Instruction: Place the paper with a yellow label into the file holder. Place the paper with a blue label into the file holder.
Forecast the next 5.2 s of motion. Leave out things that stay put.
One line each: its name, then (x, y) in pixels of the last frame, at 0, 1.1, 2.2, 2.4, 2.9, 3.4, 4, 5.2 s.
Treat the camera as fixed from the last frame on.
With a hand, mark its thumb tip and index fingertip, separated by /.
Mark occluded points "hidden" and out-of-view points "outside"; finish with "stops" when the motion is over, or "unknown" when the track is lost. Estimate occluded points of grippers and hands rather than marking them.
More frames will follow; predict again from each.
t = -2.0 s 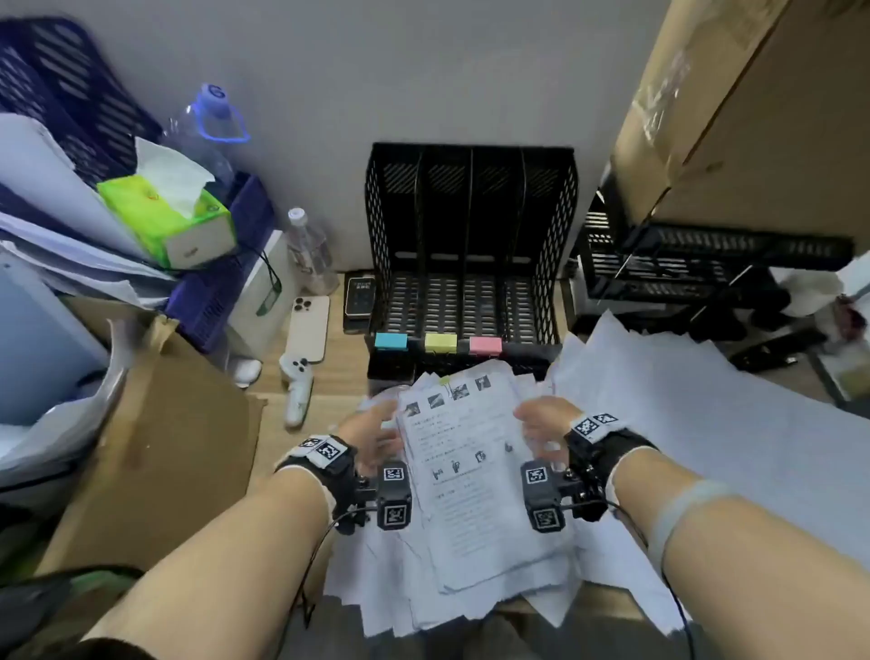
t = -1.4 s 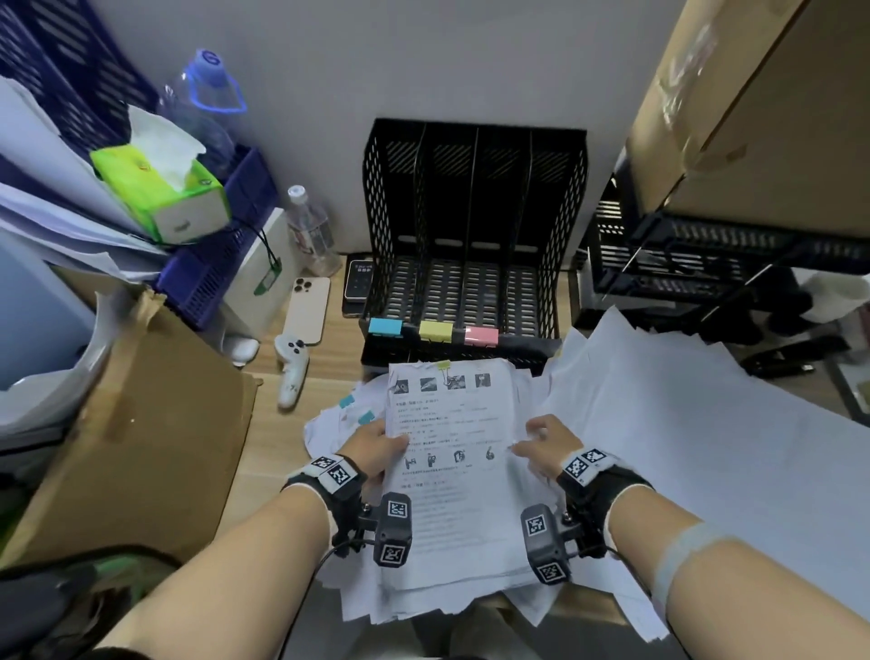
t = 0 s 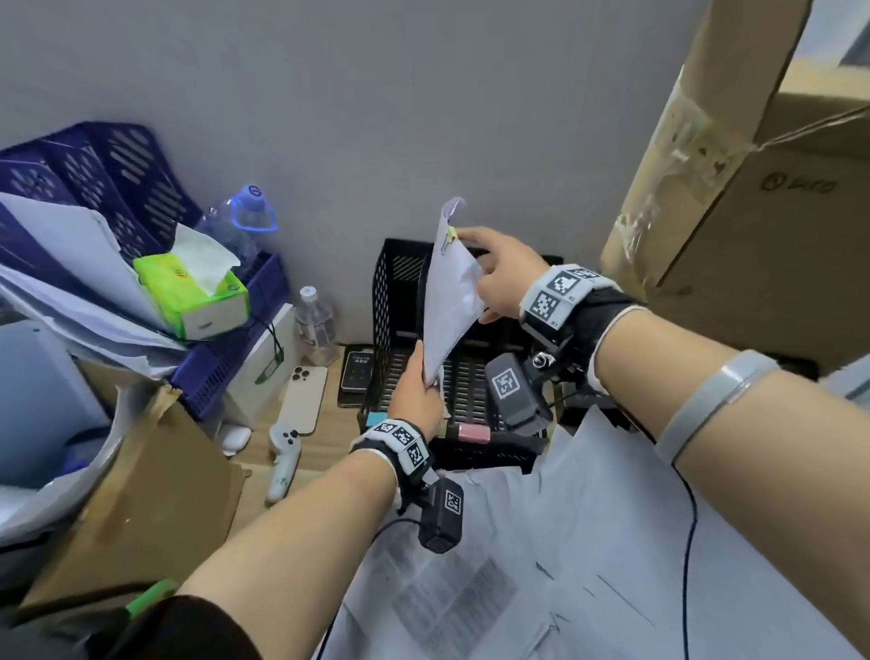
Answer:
yellow-clipped paper with pictures: (449, 297) (442, 361) stops
blue-clipped paper with gray text blocks: (449, 585) (449, 585) (455, 618) (452, 615) (424, 557) (371, 444) (370, 302) (409, 332)
left hand: (428, 383)/(421, 341) (360, 582)/(319, 580) (381, 571)/(360, 554) (369, 565)/(362, 557) (355, 492)/(359, 499) (298, 402)/(302, 402) (325, 387)/(346, 348) (382, 385)/(390, 382)
right hand: (484, 283)/(451, 237) (467, 568)/(474, 536) (526, 570)/(517, 573) (511, 578)/(513, 573) (471, 522)/(479, 486) (419, 412)/(414, 412) (339, 228)/(362, 247) (382, 317)/(392, 284)

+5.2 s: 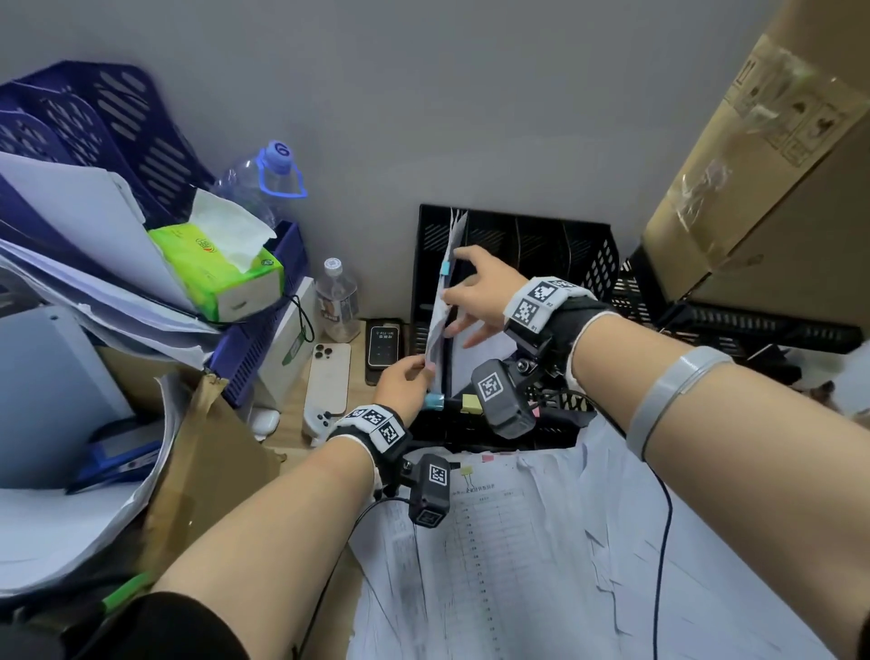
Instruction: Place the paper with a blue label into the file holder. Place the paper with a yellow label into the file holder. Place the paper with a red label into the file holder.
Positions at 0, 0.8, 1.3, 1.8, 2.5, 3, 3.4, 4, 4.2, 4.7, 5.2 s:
yellow-clipped paper with pictures: (476, 357) (476, 357) (476, 357) (476, 357) (483, 290) (480, 295) (469, 284) (475, 328) (475, 328) (475, 328) hidden
blue-clipped paper with gray text blocks: (442, 306) (425, 325) stops
yellow-clipped paper with a table: (492, 572) (502, 589) (531, 544) (591, 372) (588, 354) (533, 267) (505, 291) (500, 328) stops
red-clipped paper with a black stripe: hidden hidden hidden (489, 556) (489, 556) (489, 556) (489, 556) (489, 556) (489, 556) (497, 568) (520, 511)
left hand: (430, 364)/(435, 360) (433, 534)/(432, 538) (467, 475)/(474, 456) (539, 408)/(559, 397) (499, 344)/(487, 321) (469, 309)/(468, 303) (468, 321)/(469, 315) (479, 421)/(467, 427) (456, 501)/(424, 484) (457, 505)/(463, 495) (488, 445)/(501, 437)
right hand: (446, 294)/(449, 257) (546, 545)/(548, 518) (575, 497)/(563, 493) (535, 405)/(540, 379) (588, 349)/(586, 333) (546, 272)/(538, 271) (522, 307)/(528, 321) (536, 467)/(532, 479) (558, 509)/(561, 521) (564, 537)/(573, 516) (587, 491)/(583, 478)

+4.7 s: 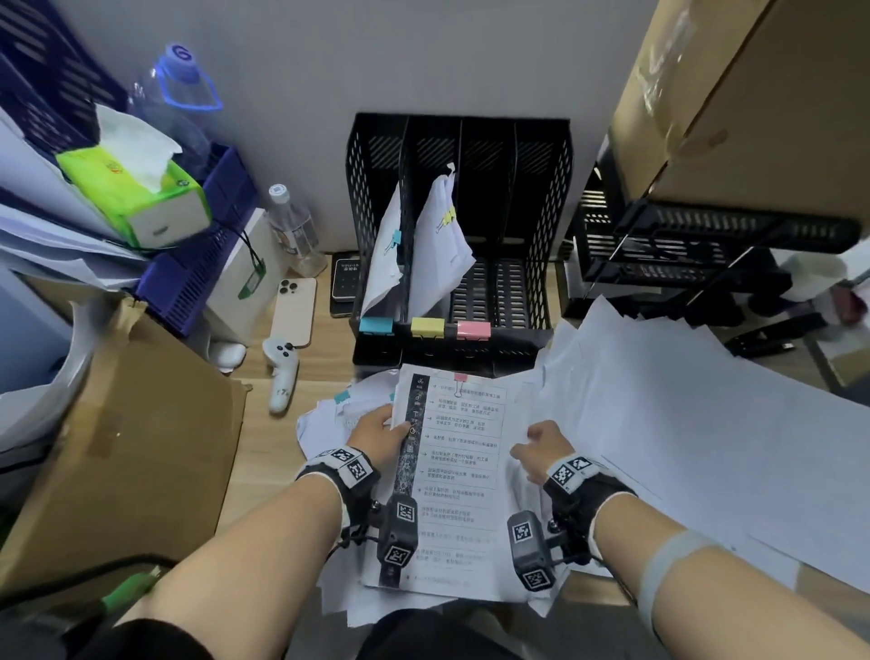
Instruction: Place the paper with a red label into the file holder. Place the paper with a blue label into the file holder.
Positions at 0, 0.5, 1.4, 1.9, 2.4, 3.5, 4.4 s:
yellow-clipped paper with a table: (440, 252) (440, 252) (440, 252) (428, 209) (429, 214) (438, 238) (438, 238)
red-clipped paper with a black stripe: (455, 483) (465, 426) (554, 241) (513, 216) (485, 218) (491, 238) (491, 238)
blue-clipped paper with dense text: (408, 464) (408, 464) (408, 464) (408, 464) (408, 464) (408, 497) (403, 316)
left hand: (407, 424)/(415, 416) (425, 363)/(438, 354) (511, 252)/(512, 231) (450, 270)/(433, 242) (433, 266)/(429, 248) (358, 452)/(351, 448) (356, 304)/(361, 305)
right hand: (514, 452)/(528, 434) (531, 405)/(532, 395) (573, 227)/(577, 224) (521, 193)/(521, 189) (484, 241)/(491, 251) (454, 458)/(454, 454) (450, 308)/(478, 282)

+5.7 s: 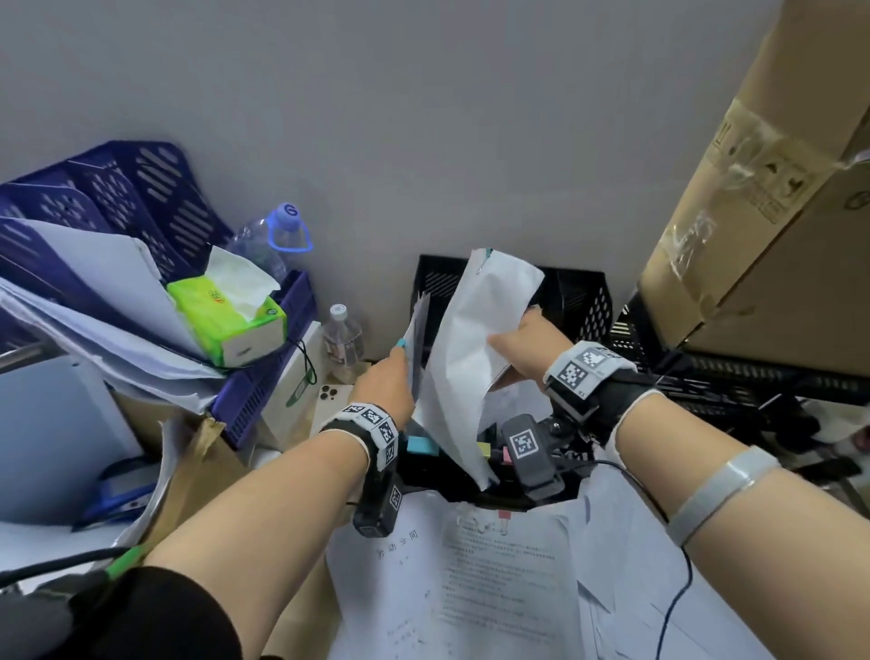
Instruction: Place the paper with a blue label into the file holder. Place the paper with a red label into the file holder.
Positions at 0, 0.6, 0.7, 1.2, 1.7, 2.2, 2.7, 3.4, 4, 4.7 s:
blue-clipped paper with gray text blocks: (415, 340) (415, 337) (418, 339) (432, 370) (432, 370) (432, 370) (432, 370) hidden hidden hidden
red-clipped paper with a black stripe: (536, 368) (536, 368) (536, 368) (536, 368) (536, 368) (536, 368) (536, 368) (510, 336) (508, 343) (519, 362)
blue-clipped paper with dense text: (469, 354) (438, 342) (432, 353) (447, 370) stops
red-clipped paper with a crumpled corner: (506, 585) (506, 585) (506, 585) (506, 585) (531, 642) (565, 600) (684, 495) (720, 413) (589, 328) (577, 382)
left hand: (400, 382)/(403, 366) (408, 372)/(411, 362) (417, 378)/(417, 363) (439, 509)/(432, 507) (448, 563)/(447, 570) (487, 542)/(483, 537) (557, 469)/(572, 476) (548, 382)/(519, 360) (505, 377)/(499, 369) (537, 416)/(537, 409)
right hand: (491, 343)/(482, 333) (445, 366)/(446, 380) (436, 390)/(434, 401) (518, 524)/(516, 531) (574, 604)/(559, 600) (600, 551)/(579, 536) (552, 469)/(570, 446) (654, 409)/(647, 398) (562, 350)/(564, 328) (525, 459)/(529, 471)

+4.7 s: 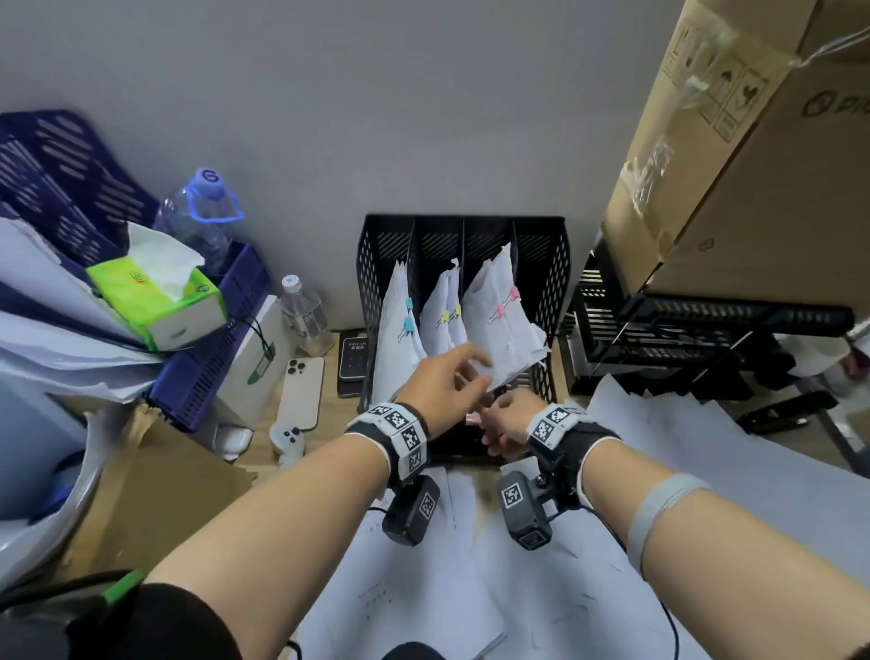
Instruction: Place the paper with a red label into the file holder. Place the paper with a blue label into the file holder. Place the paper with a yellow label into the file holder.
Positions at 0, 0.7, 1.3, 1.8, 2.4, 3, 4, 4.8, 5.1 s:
blue-clipped paper with dense text: (398, 333) (398, 333) (398, 333) (398, 333) (398, 333) (359, 298) (362, 297) (390, 329) (390, 329)
blue-clipped paper with a title page: (401, 578) (387, 605) (426, 564) (402, 443) (467, 411) (382, 309) (372, 318) (402, 333) (402, 333)
yellow-clipped paper with text: hidden hidden (387, 563) (387, 563) (387, 563) (387, 563) (387, 563) (395, 609) (418, 590)
left hand: (487, 375)/(489, 368) (324, 555)/(320, 542) (383, 517)/(371, 511) (355, 421)/(351, 421) (424, 387)/(428, 335) (350, 349)/(350, 319) (373, 354)/(368, 323) (348, 544)/(333, 523) (366, 528)/(341, 508)
right hand: (483, 419)/(486, 430) (439, 549)/(449, 525) (477, 500)/(468, 499) (464, 407)/(489, 398) (485, 392)/(482, 397) (415, 284)/(424, 278) (379, 363)/(383, 361) (447, 557)/(457, 553) (471, 533)/(459, 531)

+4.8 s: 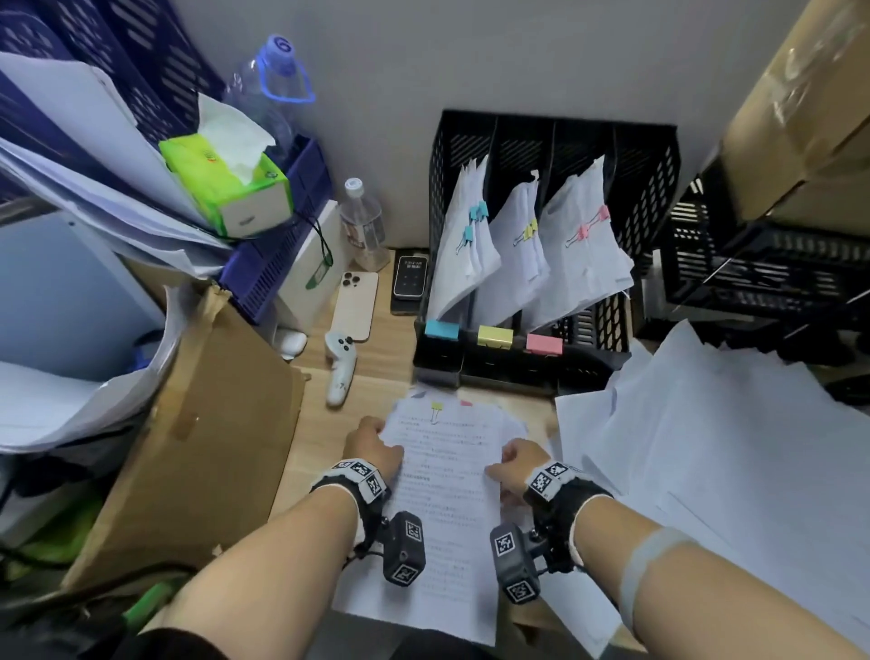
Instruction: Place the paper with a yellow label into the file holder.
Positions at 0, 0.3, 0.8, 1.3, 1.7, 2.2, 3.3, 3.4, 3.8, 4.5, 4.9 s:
yellow-clipped paper with a table: (514, 256) (514, 256) (514, 256) (514, 256) (514, 256) (514, 218) (496, 207) (494, 207) (498, 198) (510, 255) (510, 255)
yellow-clipped paper with text: (438, 510) (462, 498) (512, 463) (525, 392) (564, 392) (589, 311) (547, 211) (544, 205) (523, 223) (529, 257) (529, 257)
red-clipped paper with text: hidden (436, 475) (436, 475) (436, 475) (436, 475) (436, 475) (436, 475) (436, 475) (436, 475) (436, 475) (460, 497)
left hand: (395, 449)/(381, 429) (414, 436)/(390, 416) (476, 414)/(439, 381) (501, 356)/(503, 358) (576, 357)/(581, 339) (528, 285)/(517, 256) (470, 249)/(466, 240) (467, 247)/(464, 239) (480, 256)/(478, 247) (404, 444)/(382, 419) (423, 429)/(428, 425)
right hand: (492, 473)/(503, 471) (520, 455)/(508, 451) (571, 414)/(559, 399) (603, 352)/(635, 354) (589, 365)/(585, 365) (614, 282)/(605, 254) unknown

